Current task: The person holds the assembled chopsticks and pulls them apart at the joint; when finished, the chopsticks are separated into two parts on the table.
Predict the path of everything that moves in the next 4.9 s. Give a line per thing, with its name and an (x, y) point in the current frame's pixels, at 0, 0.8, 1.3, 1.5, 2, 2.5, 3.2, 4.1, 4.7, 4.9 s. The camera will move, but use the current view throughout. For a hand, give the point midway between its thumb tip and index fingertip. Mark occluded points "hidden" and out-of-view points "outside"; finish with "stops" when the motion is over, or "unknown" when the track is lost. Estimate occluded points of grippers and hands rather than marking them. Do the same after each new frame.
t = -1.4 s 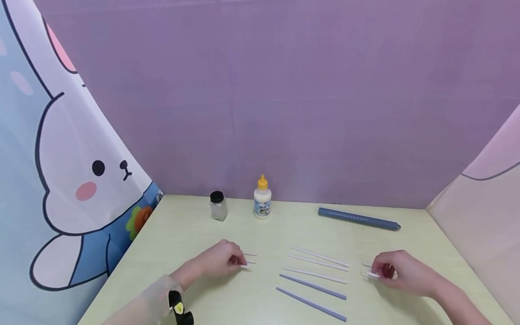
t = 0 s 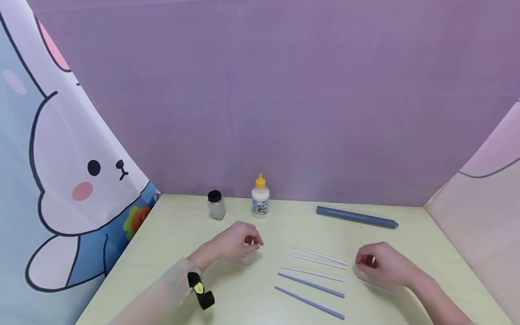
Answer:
white chopstick tip half: (303, 250) (303, 250) (309, 251) (308, 252) (300, 235) (297, 237) (296, 237) (293, 240) (293, 239) (293, 244)
white chopstick handle half: (332, 259) (332, 259) (323, 256) (323, 256) (313, 237) (306, 237) (306, 237) (306, 240) (305, 239) (305, 244)
left hand: (259, 247) (301, 243) (306, 252) (305, 252) (296, 241) (291, 242) (290, 242) (287, 246) (286, 246) (285, 251)
right hand: (357, 268) (325, 252) (322, 257) (321, 258) (313, 243) (307, 243) (307, 242) (308, 245) (309, 245) (310, 250)

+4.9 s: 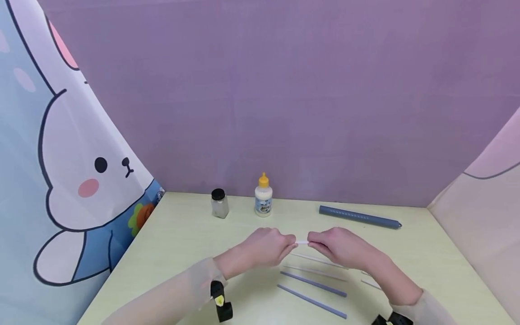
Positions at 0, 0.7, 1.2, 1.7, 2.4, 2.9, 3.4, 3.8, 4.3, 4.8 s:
white chopstick tip half: (297, 243) (293, 249) (292, 249) (263, 232) (245, 246) (243, 263) (242, 278) stops
white chopstick handle half: (309, 243) (308, 249) (307, 250) (344, 231) (375, 246) (379, 275) (375, 294) (375, 296) (379, 300) (379, 300)
left hand: (288, 249) (285, 258) (283, 257) (262, 241) (242, 251) (242, 266) (241, 278) (239, 279) (263, 257) (301, 251)
right hand: (313, 249) (310, 257) (310, 259) (341, 237) (372, 251) (376, 277) (371, 296) (373, 300) (364, 265) (330, 256)

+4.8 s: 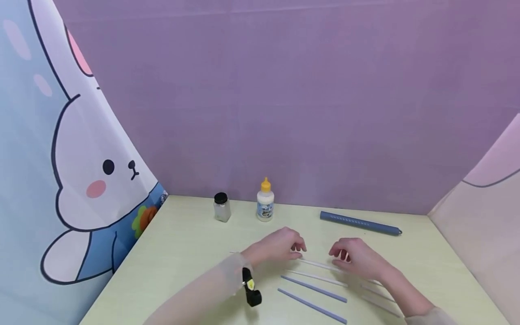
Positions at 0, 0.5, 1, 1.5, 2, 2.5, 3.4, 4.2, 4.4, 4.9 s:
white chopstick tip half: (306, 261) (307, 262) (305, 241) (302, 239) stops
white chopstick handle half: (333, 268) (327, 266) (320, 244) (311, 238) stops
left hand: (301, 255) (305, 262) (301, 246) (294, 245) (294, 244) (293, 245) stops
right hand: (331, 260) (324, 267) (318, 247) (309, 245) stops

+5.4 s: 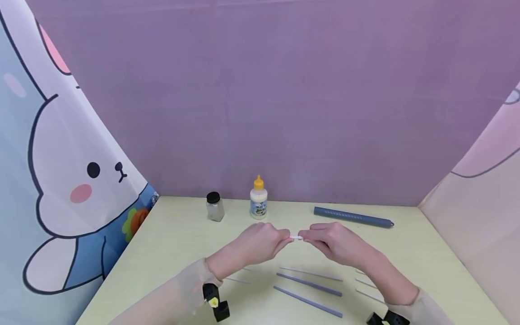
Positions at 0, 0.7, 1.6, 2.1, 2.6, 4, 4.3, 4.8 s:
white chopstick tip half: (291, 237) (291, 240) (255, 238) (237, 237) (236, 275) hidden hidden hidden
white chopstick handle half: (302, 238) (304, 239) (343, 235) (365, 233) (369, 270) (374, 302) stops
white chopstick handle half: (327, 277) (327, 277) (327, 277) (327, 277) (327, 277) (327, 277) (327, 277) (319, 269)

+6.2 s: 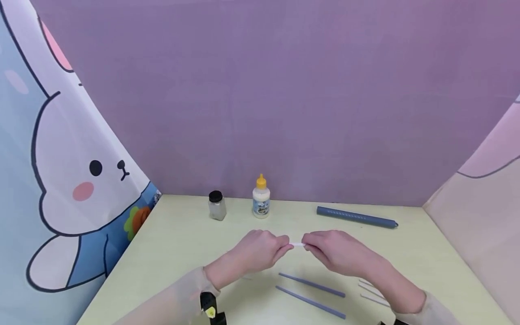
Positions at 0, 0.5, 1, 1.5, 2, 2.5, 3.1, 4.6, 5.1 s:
white chopstick tip half: (292, 244) (291, 240) (295, 233) (295, 242) (297, 242) (298, 240) (299, 242) (289, 233) (253, 237)
white chopstick handle half: (304, 245) (301, 241) (304, 234) (306, 243) (307, 243) (309, 241) (312, 243) (326, 230) (374, 231)
left hand: (283, 250) (283, 246) (286, 241) (287, 248) (287, 248) (289, 248) (290, 249) (274, 237) (247, 244)
right hand: (306, 250) (303, 248) (308, 243) (307, 248) (309, 249) (312, 252) (315, 251) (336, 236) (371, 237)

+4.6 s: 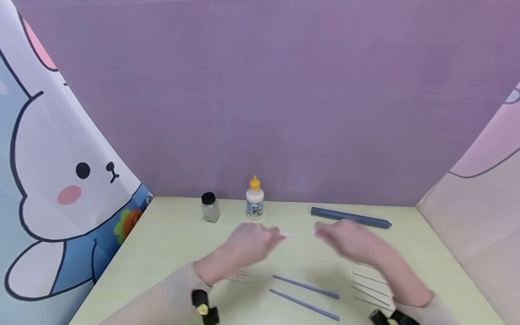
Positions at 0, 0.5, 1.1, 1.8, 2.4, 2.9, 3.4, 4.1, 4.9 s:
white chopstick tip half: (282, 235) (246, 239) (233, 272) (230, 288) (234, 285) hidden hidden hidden hidden
white chopstick handle half: (318, 231) (366, 232) (371, 284) (372, 307) (368, 306) hidden hidden hidden (373, 311)
blue chopstick tip half: (289, 281) (289, 281) (289, 281) (289, 281) (289, 281) (289, 281) (291, 282) (290, 253) (274, 235)
blue chopstick handle half: (323, 292) (323, 292) (323, 292) (323, 292) (323, 292) (323, 292) (317, 290) (305, 254) (314, 235)
left hand: (267, 240) (240, 246) (229, 276) (227, 289) (233, 282) (270, 272) (288, 282) (284, 257) (267, 241)
right hand: (328, 237) (363, 238) (370, 287) (372, 312) (365, 302) (330, 279) (314, 291) (303, 257) (313, 241)

